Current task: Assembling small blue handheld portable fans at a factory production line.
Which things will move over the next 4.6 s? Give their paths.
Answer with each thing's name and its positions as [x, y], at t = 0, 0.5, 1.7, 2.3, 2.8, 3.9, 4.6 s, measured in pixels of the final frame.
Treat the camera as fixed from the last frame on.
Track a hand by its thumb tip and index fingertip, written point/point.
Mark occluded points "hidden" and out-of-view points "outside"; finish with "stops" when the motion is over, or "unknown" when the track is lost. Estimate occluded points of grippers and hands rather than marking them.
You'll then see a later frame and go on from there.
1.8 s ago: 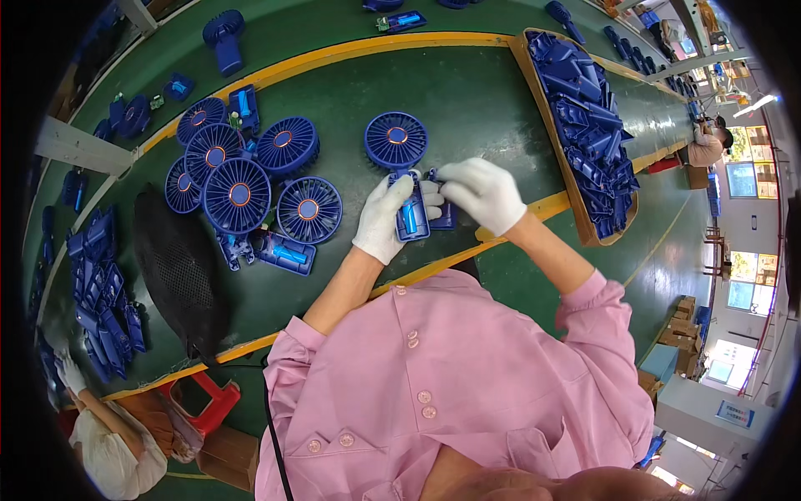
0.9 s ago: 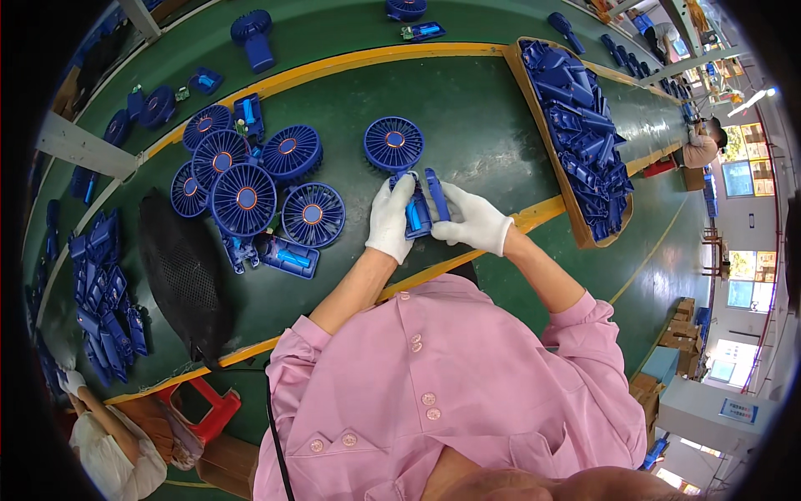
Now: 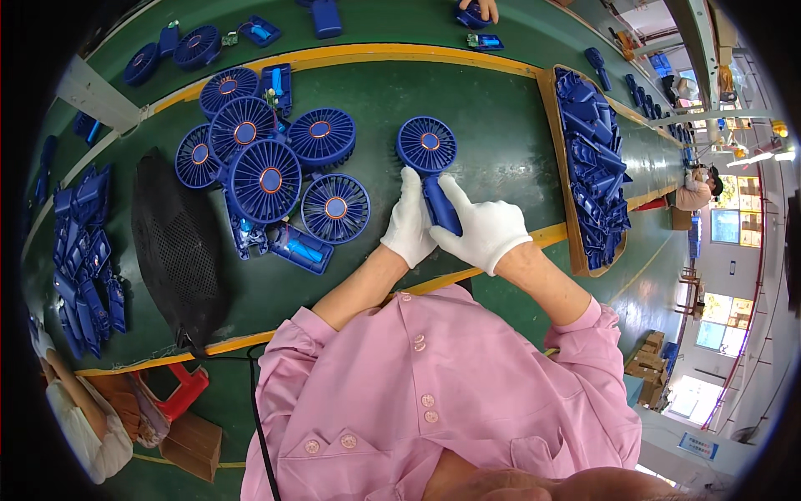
blue handheld fan: [431, 169] [435, 176] [445, 171] [442, 162] [481, 67] [496, 16] [496, 16]
blue handheld fan: [203, 46] [203, 46] [203, 46] [203, 46] [203, 46] [354, 50] [461, 268]
left hand: [399, 168]/[446, 176] [448, 190]/[453, 186] [443, 199]/[442, 176] [440, 194]/[434, 168] [431, 168]/[422, 143] [432, 148]/[424, 130] [475, 188]/[457, 143]
right hand: [441, 234]/[452, 180] [449, 251]/[451, 192] [425, 217]/[425, 219] [427, 219]/[426, 215] [479, 115]/[484, 94] [407, 96]/[403, 59] [484, 166]/[499, 118]

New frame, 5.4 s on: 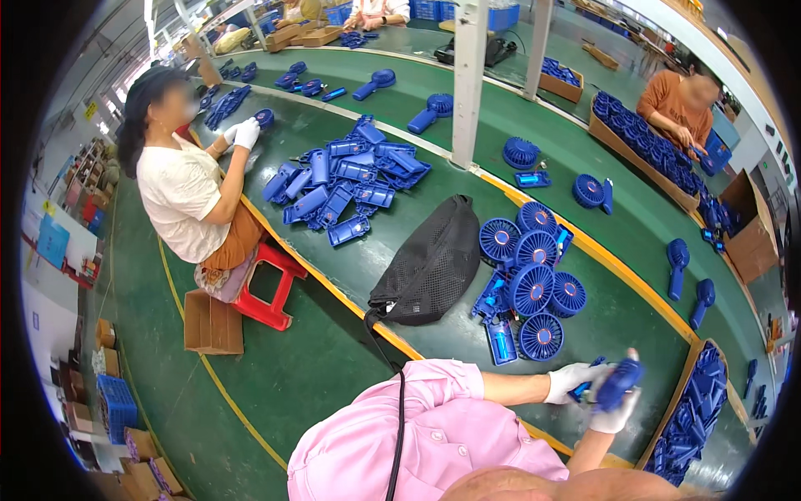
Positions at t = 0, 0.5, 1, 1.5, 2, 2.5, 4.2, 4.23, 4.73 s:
blue handheld fan: [611, 385] [634, 374] [625, 366] [627, 361] stops
left hand: [606, 366]/[609, 376] [596, 400]/[600, 396] [599, 371]/[594, 387] [594, 367]/[591, 381] [594, 359]/[591, 378] [596, 360]/[592, 386] [581, 401]/[590, 385] [581, 401]/[590, 386] [590, 374]/[600, 374]
right hand: [639, 394]/[628, 352] [632, 365]/[641, 352] [622, 374]/[637, 364] [595, 386]/[604, 376] [588, 384]/[595, 372] [596, 389]/[601, 377] [578, 400]/[589, 378] stops

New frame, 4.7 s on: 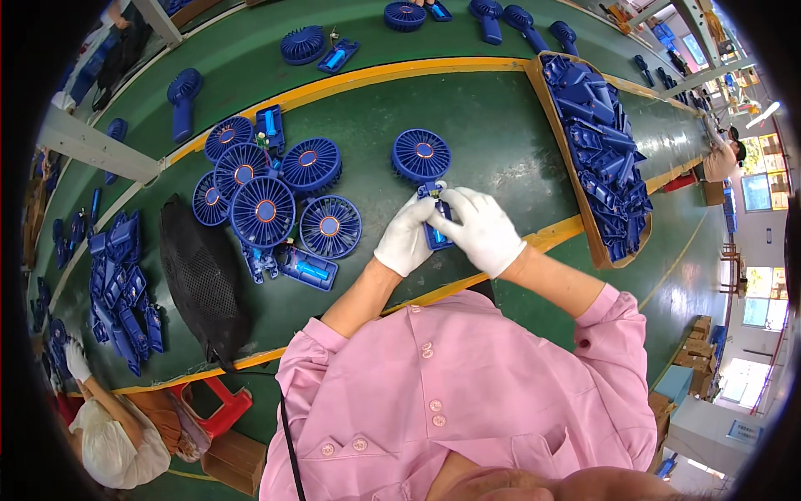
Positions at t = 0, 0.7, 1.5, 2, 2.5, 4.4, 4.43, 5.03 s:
blue handheld fan: [425, 178] [426, 182] [431, 174] [417, 159] [429, 159] [418, 169] [417, 170] [402, 176]
blue plastic handle cover: hidden hidden hidden [519, 139] [468, 198] [432, 218] [432, 218] hidden
left hand: [430, 201]/[445, 187] [427, 196]/[439, 194] [441, 190]/[445, 192] [426, 172]/[435, 178] [437, 174]/[444, 179] [431, 188]/[439, 181] [428, 187]/[435, 179] [429, 202]/[432, 182]
right hand: [454, 229]/[430, 211] [459, 230]/[449, 208] [584, 153]/[587, 135] [533, 141]/[531, 135] [468, 183]/[454, 181] [432, 246]/[441, 194] [429, 246]/[437, 190] [418, 224]/[428, 177]

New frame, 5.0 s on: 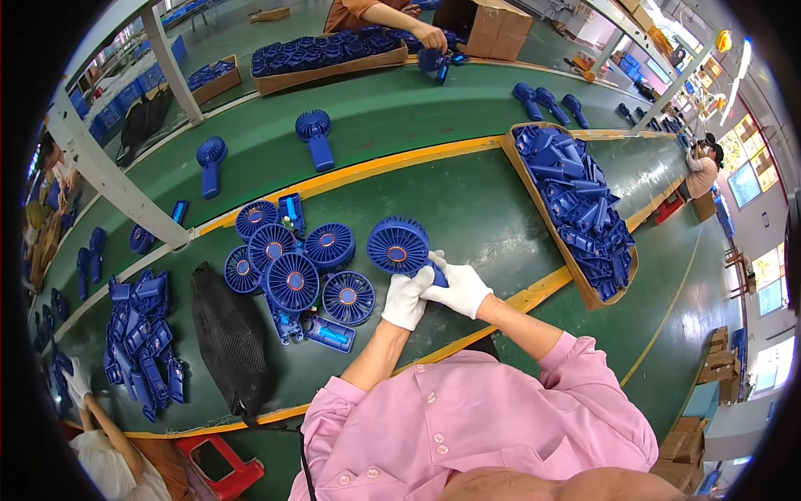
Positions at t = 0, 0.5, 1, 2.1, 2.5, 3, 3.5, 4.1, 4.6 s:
blue handheld fan: [404, 253] [396, 250] [402, 244] [362, 123] [393, 113] stops
blue handheld fan: [144, 237] [144, 237] [144, 237] [144, 237] [185, 212] [246, 181] [400, 246] [460, 238] [462, 231]
left hand: [428, 271]/[430, 255] [416, 265]/[419, 253] [426, 262]/[425, 247] [430, 255]/[433, 244] [451, 272]/[453, 258] [422, 243]/[429, 231] [403, 240]/[433, 237] [465, 279]/[456, 254] [459, 266]/[416, 231]
right hand: [421, 292]/[426, 252] [418, 293]/[417, 262] [430, 279]/[429, 282] [352, 126]/[350, 105] [214, 216]/[203, 190] [267, 158]/[275, 162] [440, 290]/[434, 277] [496, 211]/[480, 198] [509, 194]/[469, 194]

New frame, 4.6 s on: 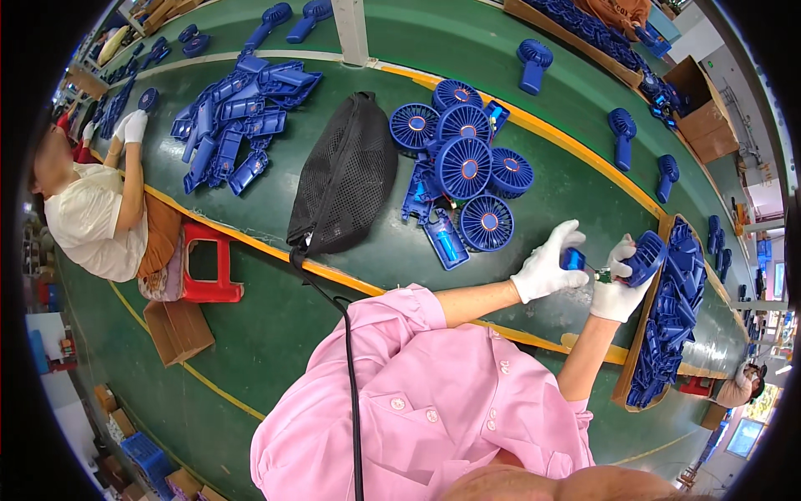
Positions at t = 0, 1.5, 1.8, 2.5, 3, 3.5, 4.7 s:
blue handheld fan: [636, 262] [579, 274] [573, 274] [560, 250] [568, 256] [560, 254] [560, 259]
left hand: [585, 280]/[571, 224] [572, 289]/[577, 289] [573, 285]/[573, 293] [562, 257]/[563, 269] [570, 271]/[561, 282] [561, 258]/[566, 272] [561, 258]/[561, 281]
right hand: [655, 262]/[631, 235] [610, 259]/[609, 248] [602, 257]/[602, 248] [566, 282]/[574, 274] [577, 282]/[578, 264] [558, 292]/[562, 276] [561, 291]/[566, 276]

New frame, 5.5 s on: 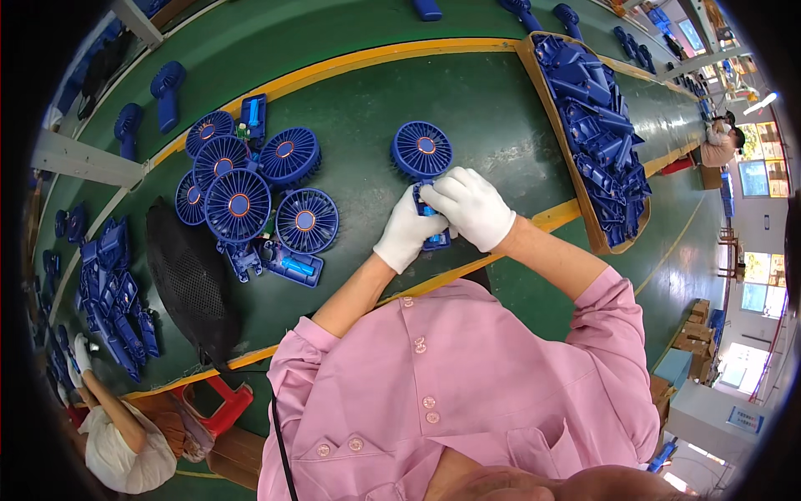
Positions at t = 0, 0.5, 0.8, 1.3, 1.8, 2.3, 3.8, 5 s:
blue handheld fan: [424, 173] [419, 174] [411, 173] [411, 169] [424, 160] [422, 165] [402, 166] [406, 162]
left hand: [448, 215]/[445, 197] [425, 185]/[439, 181] [424, 187]/[432, 186] [422, 186]/[430, 186] [437, 177]/[443, 175] [437, 188]/[439, 191] [404, 175]/[418, 181] [411, 175]/[425, 172]
right hand: [446, 218]/[426, 192] [436, 196]/[426, 161] [437, 257]/[441, 227] [443, 206]/[440, 181] [455, 200]/[453, 182] [444, 212]/[439, 193] [591, 134]/[586, 122] [444, 213]/[437, 178]

